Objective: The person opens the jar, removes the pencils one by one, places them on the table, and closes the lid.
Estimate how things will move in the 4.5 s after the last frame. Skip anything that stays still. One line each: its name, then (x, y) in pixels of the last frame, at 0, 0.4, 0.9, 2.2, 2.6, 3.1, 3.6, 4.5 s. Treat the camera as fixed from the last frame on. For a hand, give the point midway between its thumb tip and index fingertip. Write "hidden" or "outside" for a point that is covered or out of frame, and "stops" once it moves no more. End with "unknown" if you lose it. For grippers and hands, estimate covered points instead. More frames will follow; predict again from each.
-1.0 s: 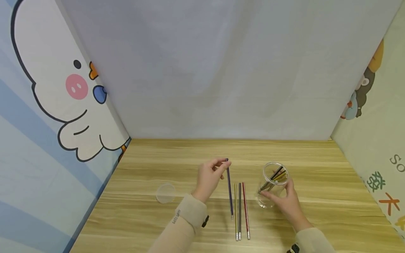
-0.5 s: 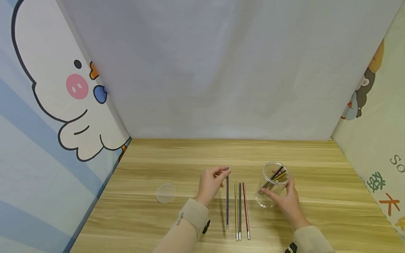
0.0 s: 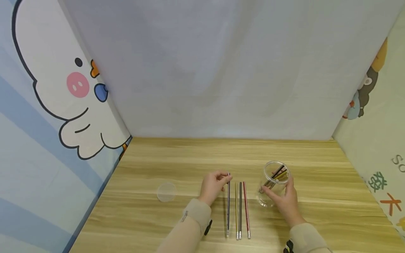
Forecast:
purple striped pencil: (228, 204) (229, 209) (231, 208) (233, 208) (235, 208) (237, 218) stops
left hand: (227, 173) (228, 176) (229, 180) (229, 183) (229, 183) (226, 173) (231, 164) (249, 158)

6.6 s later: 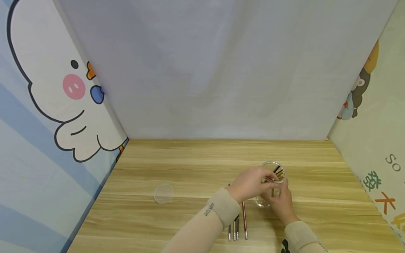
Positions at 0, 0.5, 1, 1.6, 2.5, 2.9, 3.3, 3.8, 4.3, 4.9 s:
black pencil: hidden hidden hidden hidden (269, 177) (271, 171) (268, 163) (258, 155) (244, 163) (230, 175)
left hand: (271, 181) (271, 179) (272, 178) (272, 178) (267, 157) (265, 152) (259, 145) (243, 135) (236, 136) (228, 148)

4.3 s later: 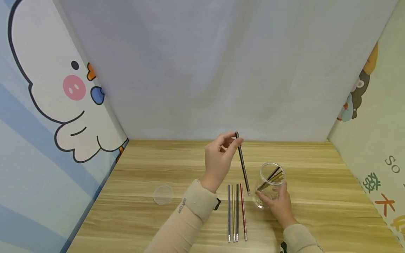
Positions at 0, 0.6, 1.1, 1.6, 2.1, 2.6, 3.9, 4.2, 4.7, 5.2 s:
black pencil: (243, 164) (230, 176) (224, 189) (223, 198) (223, 207) (223, 210) stops
left hand: (236, 137) (228, 149) (223, 162) (222, 171) (222, 178) (222, 181) (222, 184) stops

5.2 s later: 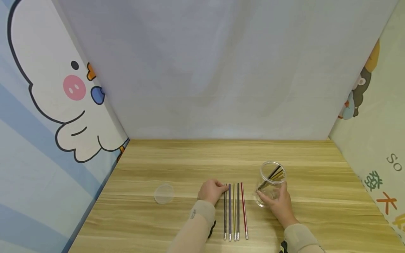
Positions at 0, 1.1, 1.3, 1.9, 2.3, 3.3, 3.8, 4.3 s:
black pencil: (271, 176) (271, 176) (271, 176) (271, 176) (271, 176) (271, 176) (271, 176) (278, 166)
left hand: (223, 184) (218, 170) (220, 165) (230, 157) (238, 156) (264, 162) (270, 161) (271, 164)

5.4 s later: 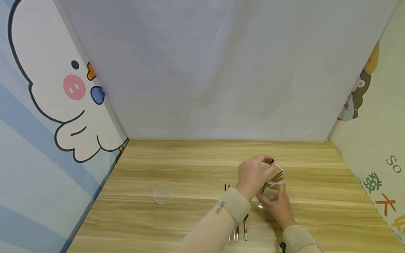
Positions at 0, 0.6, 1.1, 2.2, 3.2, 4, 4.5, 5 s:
black pencil: (267, 179) (269, 170) (271, 163) (245, 161) (221, 185) (218, 206) (219, 209) (219, 209)
left hand: (266, 160) (265, 151) (268, 144) (245, 139) (221, 158) (217, 174) (218, 179) (219, 180)

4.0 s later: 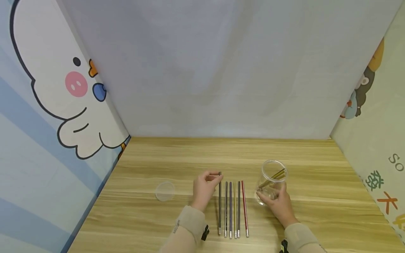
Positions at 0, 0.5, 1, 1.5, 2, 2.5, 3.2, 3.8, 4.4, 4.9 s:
black pencil: (220, 203) (222, 206) (221, 206) (220, 208) (221, 208) (221, 208) (222, 214) stops
left hand: (218, 172) (219, 177) (220, 177) (219, 180) (219, 182) (219, 182) (219, 177) (228, 166) (245, 156) (258, 158)

